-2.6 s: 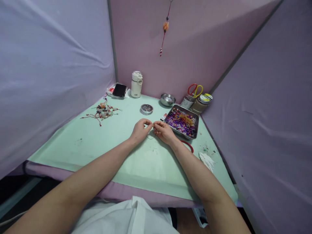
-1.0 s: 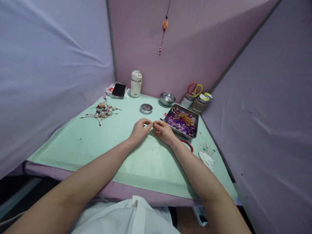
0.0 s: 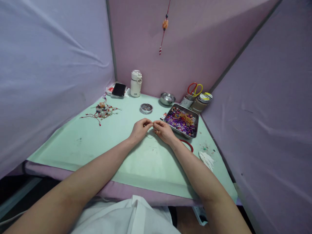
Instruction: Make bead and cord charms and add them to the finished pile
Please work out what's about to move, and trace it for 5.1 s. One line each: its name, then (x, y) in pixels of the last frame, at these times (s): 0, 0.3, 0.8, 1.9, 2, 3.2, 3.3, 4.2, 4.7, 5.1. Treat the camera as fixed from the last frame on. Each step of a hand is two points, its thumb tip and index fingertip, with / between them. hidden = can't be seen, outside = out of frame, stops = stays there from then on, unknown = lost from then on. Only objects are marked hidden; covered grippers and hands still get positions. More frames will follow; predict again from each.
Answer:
right hand: (154, 124)/(154, 123) (154, 124)/(155, 123) (154, 124)/(154, 123) (153, 125)/(154, 124) (153, 125)/(153, 124) (153, 124)/(153, 123) (153, 124)/(153, 124) (153, 124)/(153, 124) (155, 123)/(154, 125) (160, 120)/(159, 121)

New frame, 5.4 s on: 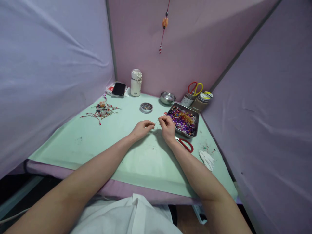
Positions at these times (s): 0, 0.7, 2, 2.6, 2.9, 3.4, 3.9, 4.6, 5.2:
right hand: (161, 119)/(159, 120) (157, 123)/(154, 120) (154, 122)/(154, 123) (154, 123)/(156, 124) (155, 124)/(154, 125) stops

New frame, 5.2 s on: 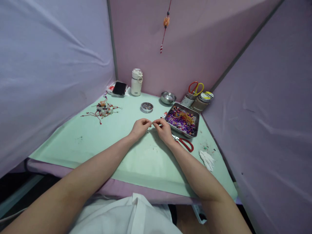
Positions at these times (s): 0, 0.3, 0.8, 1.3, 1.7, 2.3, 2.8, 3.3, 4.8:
green cord charm with small beads: (150, 128) (150, 129) (150, 128) (150, 128) (149, 129) (149, 130) (146, 131) (146, 129) (109, 103)
left hand: (152, 123)/(151, 125) (153, 123)/(152, 124) (153, 123)/(152, 125) (154, 123)/(153, 125) (151, 120)/(153, 123) (152, 120)/(154, 123) (144, 120)/(147, 119) (142, 121)/(143, 122) (109, 93)/(108, 92)

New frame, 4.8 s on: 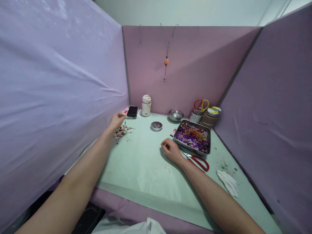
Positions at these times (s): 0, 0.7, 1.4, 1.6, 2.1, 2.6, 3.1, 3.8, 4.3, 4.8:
green cord charm with small beads: (125, 125) (128, 131) (130, 135) stops
right hand: (164, 145)/(162, 147) (163, 146)/(162, 147) (163, 146)/(162, 147) (163, 146)/(162, 147) (163, 146)/(162, 147) (164, 145)/(162, 146) (164, 145)/(162, 146) (164, 146)/(162, 147) (163, 146)/(161, 147) (166, 140)/(164, 140)

